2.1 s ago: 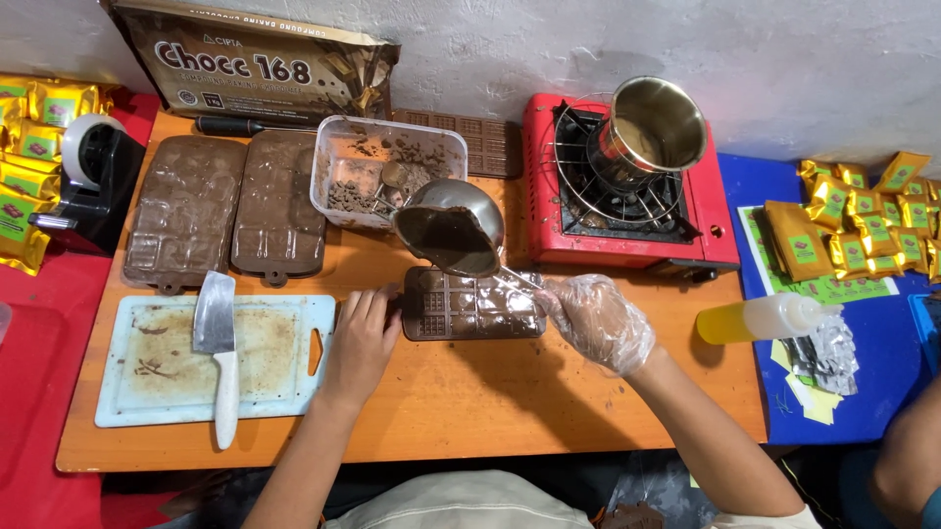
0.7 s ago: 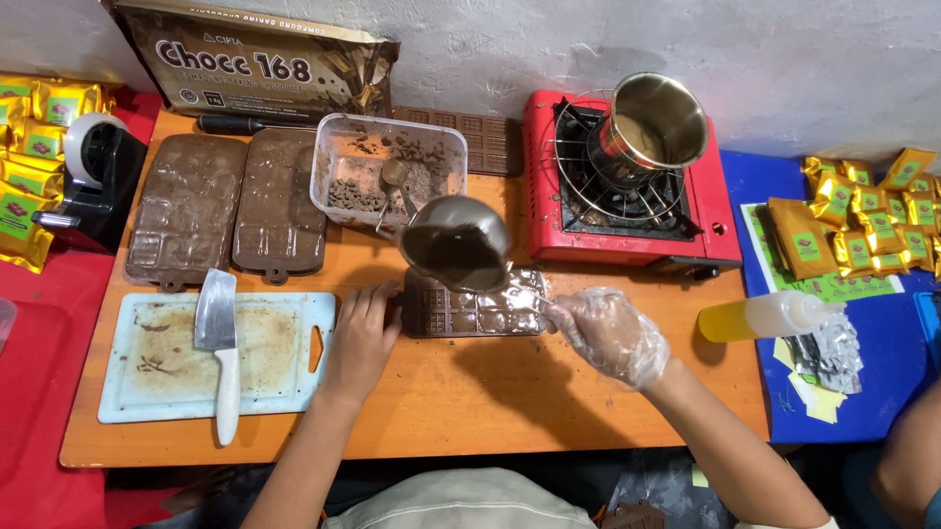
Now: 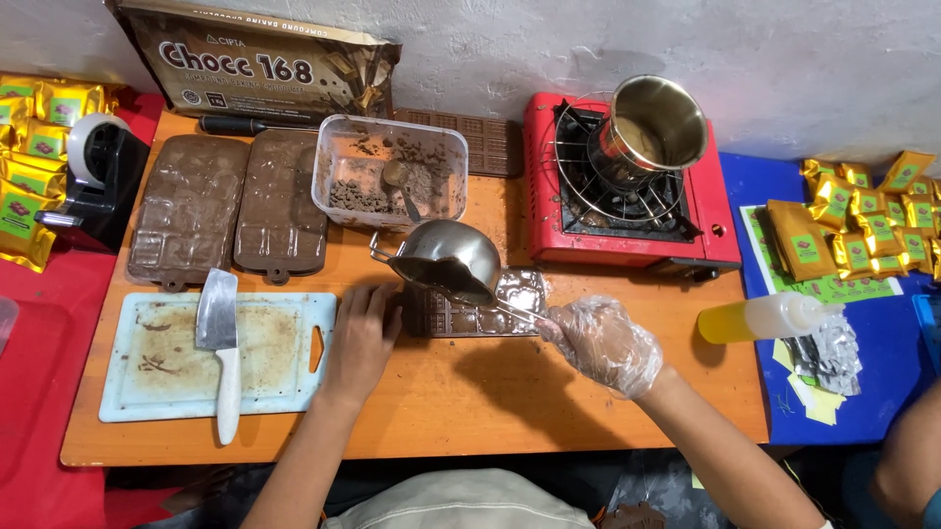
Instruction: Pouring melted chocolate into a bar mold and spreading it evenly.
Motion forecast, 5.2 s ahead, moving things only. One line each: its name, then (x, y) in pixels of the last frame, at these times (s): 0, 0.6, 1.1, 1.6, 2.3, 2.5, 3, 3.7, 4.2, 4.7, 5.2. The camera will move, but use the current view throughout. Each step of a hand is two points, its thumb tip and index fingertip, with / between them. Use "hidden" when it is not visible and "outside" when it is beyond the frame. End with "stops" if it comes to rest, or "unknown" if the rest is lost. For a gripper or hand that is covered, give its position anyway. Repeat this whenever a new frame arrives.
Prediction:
steel melting pot with long handle: (448, 262) (444, 262) (438, 257) (455, 258) (455, 261) (454, 261) (444, 256) (485, 234) (474, 240) (449, 282) (444, 288)
left hand: (397, 308)/(395, 289) (398, 308)/(397, 293) (398, 308)/(396, 298) (401, 307)/(395, 299) (403, 307)/(394, 308) (401, 308)/(394, 305) (400, 310)/(394, 301) (396, 312)/(391, 305) stops
right hand: (545, 325)/(562, 335) (543, 327)/(561, 337) (536, 321)/(552, 332) (551, 326)/(559, 335) (551, 327)/(558, 337) (552, 326)/(562, 336) (539, 322)/(557, 333) (564, 288)/(556, 333) (572, 306)/(569, 341) (549, 342)/(557, 352) (546, 349)/(561, 351)

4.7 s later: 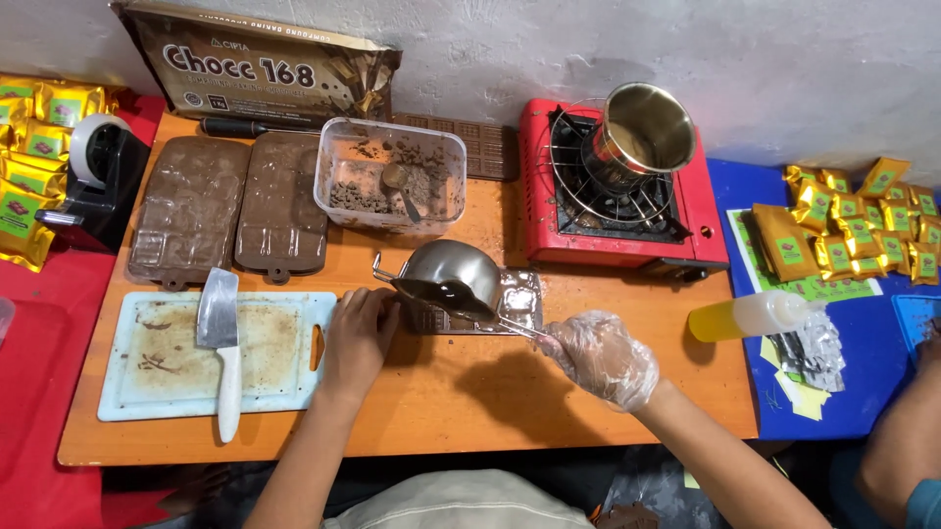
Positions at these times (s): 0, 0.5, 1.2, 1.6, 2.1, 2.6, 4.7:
steel melting pot with long handle: (448, 281) (444, 286) (442, 291) (436, 293) (432, 290) (449, 290) (434, 304)
left hand: (397, 306)/(390, 304) (398, 308)/(388, 309) (396, 308)/(385, 310) (396, 309)/(385, 316) (394, 309)/(381, 323) (396, 307)/(382, 322) (395, 309)/(389, 299)
right hand: (547, 338)/(555, 348) (545, 345)/(558, 346) (539, 347)/(556, 349) (535, 348)/(554, 349) (531, 345)/(550, 348) (541, 350)/(562, 353) (536, 359)/(554, 360)

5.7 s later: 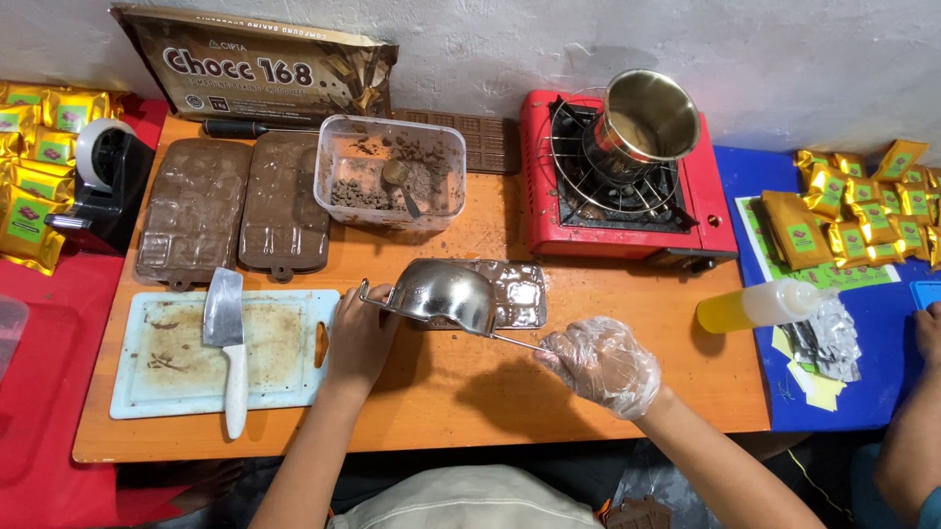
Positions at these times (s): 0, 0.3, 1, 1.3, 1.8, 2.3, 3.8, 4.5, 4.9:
right hand: (539, 350)/(558, 352) (540, 350)/(559, 352) (544, 348)/(563, 350) (545, 349)/(565, 351) (545, 348)/(566, 349) (545, 343)/(564, 344) (541, 344)/(557, 344) (536, 337)/(552, 337) (537, 333)/(557, 333)

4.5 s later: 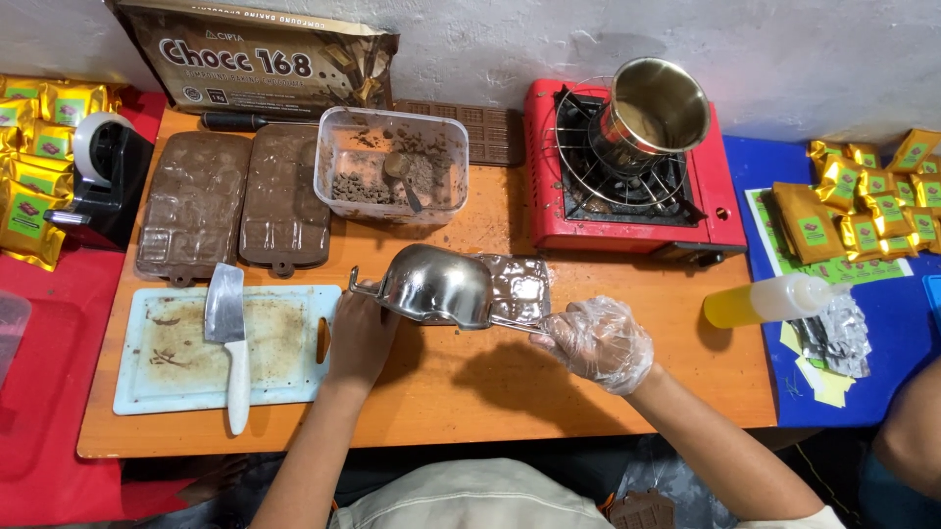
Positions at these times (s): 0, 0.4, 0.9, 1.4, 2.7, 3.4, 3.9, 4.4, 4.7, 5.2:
steel melting pot with long handle: (437, 285) (440, 281) (440, 279) (443, 273) (668, 74) (663, 94) (660, 101) stops
right hand: (540, 333)/(557, 333) (541, 330)/(561, 329) (543, 324)/(566, 323) (548, 322)/(568, 321) (715, 189)/(693, 237) (690, 177)/(673, 200) (686, 177)/(675, 201) (699, 269)/(683, 277) (715, 257)/(682, 261) (700, 248)/(677, 257)

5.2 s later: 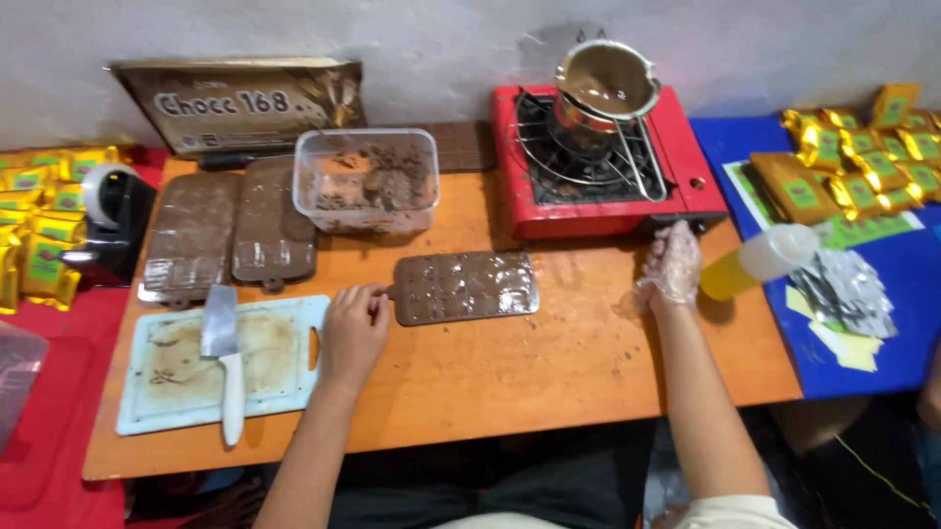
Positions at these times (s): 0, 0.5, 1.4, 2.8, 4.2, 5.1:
chocolate-coated metal spoon: (379, 191) (379, 191) (379, 191) (490, 260) (491, 266) (499, 262)
left hand: (383, 297)/(384, 294) (379, 299)/(370, 276) (363, 300)/(372, 282) (378, 289)/(378, 285) stops
right hand: (682, 222)/(661, 235) (544, 239)/(546, 250) (393, 146)/(389, 145) (511, 235)/(507, 246) (510, 250)/(510, 252) (520, 241)/(517, 251)

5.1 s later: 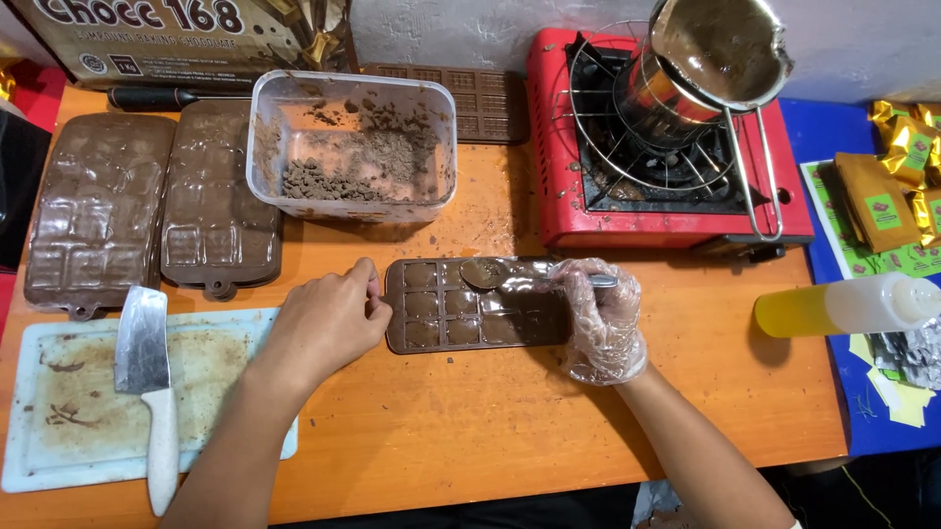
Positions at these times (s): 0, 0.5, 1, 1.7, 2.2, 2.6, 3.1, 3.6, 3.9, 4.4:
chocolate-coated metal spoon: (526, 278) (532, 279) (530, 292) (524, 296) (518, 310) (514, 307) (507, 300) (526, 296) (523, 302) (509, 313)
right hand: (568, 268)/(560, 277) (584, 269)/(571, 280) (570, 295)/(561, 299) (571, 288)/(561, 293) (549, 308)/(550, 306) (543, 310)/(543, 306) (540, 310)/(534, 303) (559, 305)/(558, 301) (557, 303)/(552, 302) (542, 316)/(537, 313)

